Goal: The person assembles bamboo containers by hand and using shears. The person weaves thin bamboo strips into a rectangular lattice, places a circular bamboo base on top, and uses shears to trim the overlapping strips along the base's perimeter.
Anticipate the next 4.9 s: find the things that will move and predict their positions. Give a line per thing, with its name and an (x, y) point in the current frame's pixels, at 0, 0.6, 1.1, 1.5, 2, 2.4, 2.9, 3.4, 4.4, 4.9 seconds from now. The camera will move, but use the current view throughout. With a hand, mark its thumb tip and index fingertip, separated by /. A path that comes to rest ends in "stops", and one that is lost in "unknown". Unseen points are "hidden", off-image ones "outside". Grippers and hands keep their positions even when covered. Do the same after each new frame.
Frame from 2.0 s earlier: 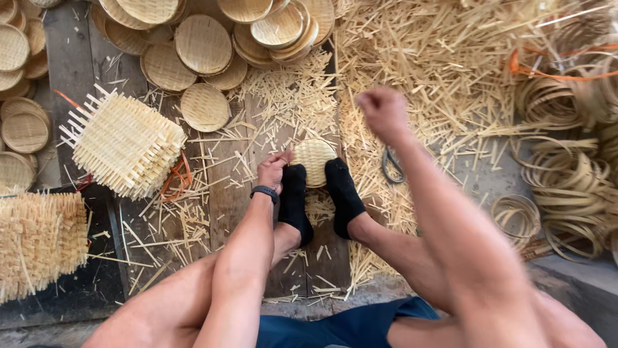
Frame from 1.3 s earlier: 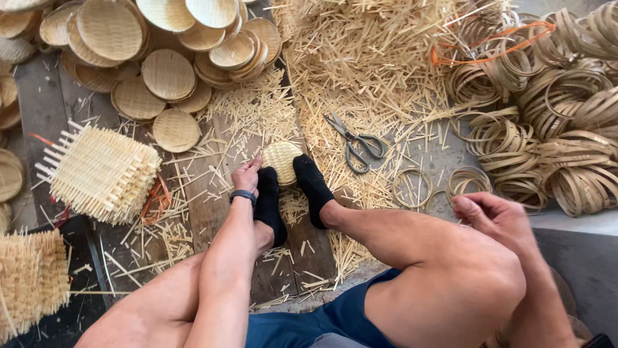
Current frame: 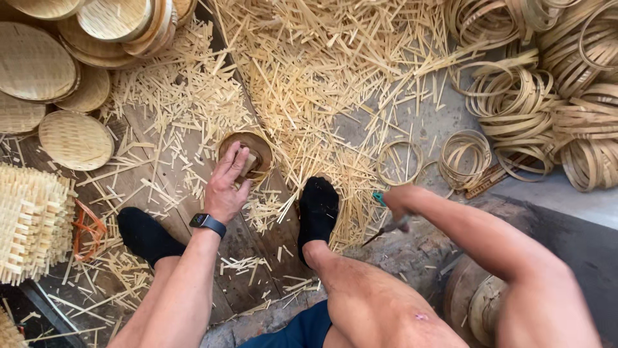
metal shears: (391, 227) (370, 108) (332, 96) (320, 147) (304, 137) (305, 135) (298, 134) (293, 136) (305, 134) (300, 136)
left hand: (247, 181)/(247, 149) (251, 176)/(245, 148) (256, 169)/(236, 144) (249, 163)/(243, 140) (261, 168)/(231, 143) (249, 170)/(247, 142) (263, 163)/(239, 141) (255, 169)/(256, 143) (262, 171)/(251, 149) (253, 169)/(251, 143)
right hand: (402, 232)/(406, 217) (362, 112)/(379, 113) (326, 99)/(344, 109) (317, 161)/(334, 151) (322, 139)/(329, 129) (322, 134)/(331, 124) (305, 142)/(321, 121) (308, 139)/(321, 127) (321, 133)/(330, 122) (307, 146)/(323, 121)

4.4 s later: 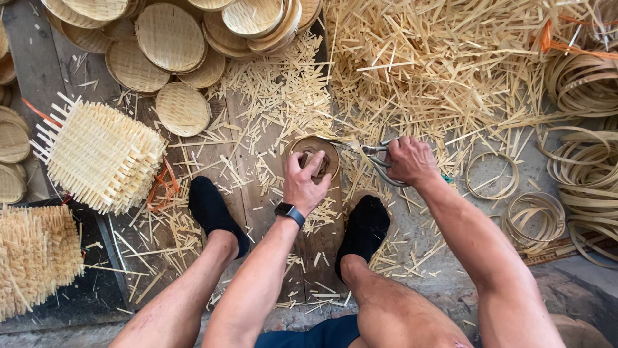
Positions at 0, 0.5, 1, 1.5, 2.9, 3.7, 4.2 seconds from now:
metal shears: (372, 154) (368, 154) (362, 155) (391, 136) (389, 140) stops
small round woven bamboo tray: (314, 160) (316, 162) (318, 163) (316, 163) (317, 168) (244, 87) hidden
wooden disc mold with block handle: (314, 161) (318, 164) (317, 164) (316, 164) (328, 180) (339, 188) (346, 193)
left hand: (325, 178)/(321, 155) (317, 173)/(324, 149) (327, 175)/(327, 151) (324, 179)/(327, 153) (314, 179)/(307, 164) (199, 57)/(217, 70) outside
right hand: (389, 157)/(400, 149) (372, 165)/(394, 146) (365, 165)/(386, 146) (395, 157)/(415, 141) (330, 179)/(340, 175) (351, 186)/(349, 198) (346, 210)/(356, 193)

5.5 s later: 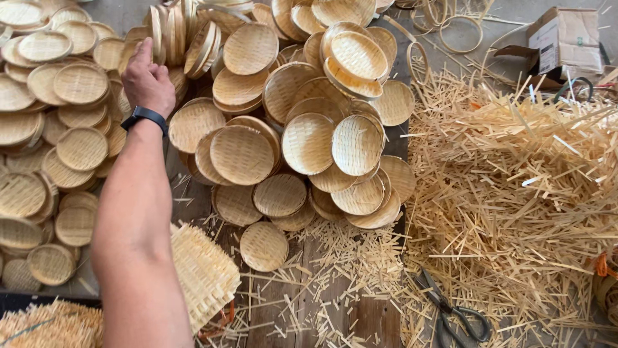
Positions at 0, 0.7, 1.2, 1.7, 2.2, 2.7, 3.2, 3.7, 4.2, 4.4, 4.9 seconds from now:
wooden disc mold with block handle: hidden (382, 312) outside hidden hidden hidden hidden hidden hidden hidden hidden
woven bamboo lattice mat: (201, 273) (180, 271) (169, 285) (342, 325) (376, 341) (377, 344) outside stops
left hand: (162, 69)/(149, 39) (172, 312)/(158, 305) (166, 317)/(157, 325) outside/(304, 340) (346, 346)/(338, 330) (345, 341)/(340, 330) (318, 322)/(307, 308) (341, 333)/(329, 316) outside outside outside
right hand: (428, 314)/(433, 297) (385, 336)/(390, 322) outside outside/(399, 342) outside/(400, 344) outside/(403, 340) outside outside outside outside outside

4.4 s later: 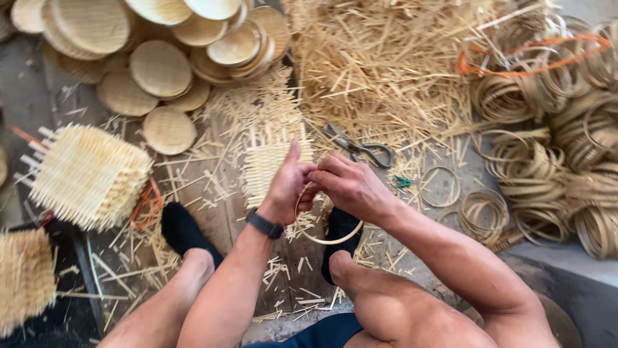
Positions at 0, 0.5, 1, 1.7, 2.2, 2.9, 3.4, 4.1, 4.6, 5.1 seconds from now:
woven bamboo lattice mat: (270, 169) (270, 169) (270, 169) (270, 169) (270, 169) (270, 169) (270, 169) (270, 169) (295, 174) (288, 176)
thin bamboo ring: (329, 214) (290, 172) (298, 193) (282, 182) (287, 181) (289, 177) (291, 180) (291, 180) (299, 178) (291, 178)
left hand: (292, 144)/(313, 176) (244, 153)/(267, 166) (281, 159)/(274, 172) (254, 156)/(252, 173) (265, 176)/(262, 172) (265, 175)/(262, 171) (267, 178)/(264, 174) (269, 180)/(263, 178) (292, 153)/(290, 152) (286, 153)/(283, 156)
right hand: (323, 186)/(312, 178) (331, 147)/(316, 159) (306, 147)/(327, 175) (300, 148)/(318, 171) (310, 172)/(314, 168) (311, 170)/(315, 166) (312, 173)/(316, 167) (312, 174)/(314, 167) (295, 199)/(293, 207) (304, 162)/(308, 163)

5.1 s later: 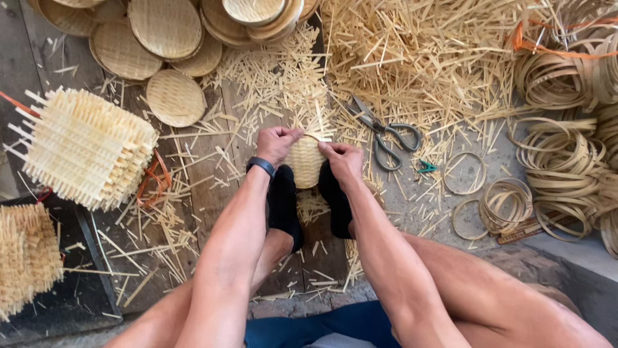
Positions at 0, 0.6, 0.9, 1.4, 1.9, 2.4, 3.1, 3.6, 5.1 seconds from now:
metal shears: (384, 133) (384, 133) (384, 133) (384, 133) (383, 138) (383, 164) (368, 151) stops
wooden disc mold with block handle: (369, 201) (369, 201) (369, 201) (369, 201) (307, 160) (313, 160) (320, 156) (322, 160) (316, 153)
woven bamboo lattice mat: (305, 159) (304, 160) (304, 162) (298, 151) (311, 160) (316, 159) (322, 155) (323, 158) (317, 153)
thin bamboo ring: (305, 160) (304, 161) (304, 163) (297, 151) (309, 159) (315, 159) (320, 155) (322, 159) (315, 153)
left hand: (301, 132)/(297, 136) (302, 131)/(298, 135) (306, 132)/(298, 139) (301, 147)/(293, 131) (309, 171)/(301, 152) (321, 169)/(324, 143) (325, 169)/(320, 142) (315, 170)/(329, 149) (317, 169)/(318, 147)
right hand: (321, 144)/(325, 145) (324, 150)/(324, 150) (323, 152)/(321, 154) (456, 120)/(468, 122) (388, 163)/(400, 143) (381, 186)/(394, 181) (380, 152)/(390, 147) (371, 159)/(388, 143) (383, 152)/(390, 143)

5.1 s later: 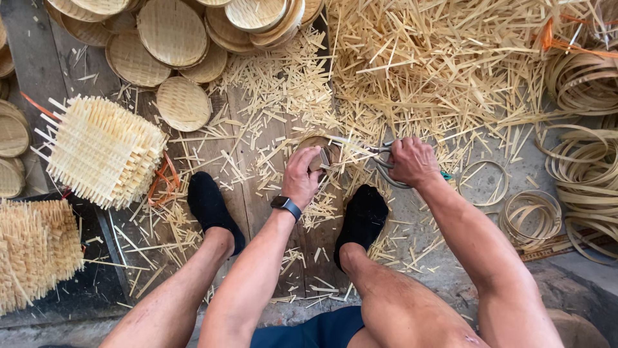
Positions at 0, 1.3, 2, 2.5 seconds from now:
metal shears: (377, 155) (391, 140) (408, 139) (408, 139)
wooden disc mold with block handle: (316, 158) (320, 160) (326, 174) (326, 174)
woven bamboo lattice mat: (317, 158) (321, 159) (323, 164) (323, 174)
thin bamboo ring: (317, 158) (321, 158) (323, 163) (323, 172)
left hand: (318, 173)/(319, 151) (319, 175)/(324, 150) (312, 157)/(310, 145) (313, 156)/(312, 150)
right hand: (393, 158)/(402, 149) (398, 155)/(413, 158) (368, 148)/(372, 133) (340, 168)/(342, 167)

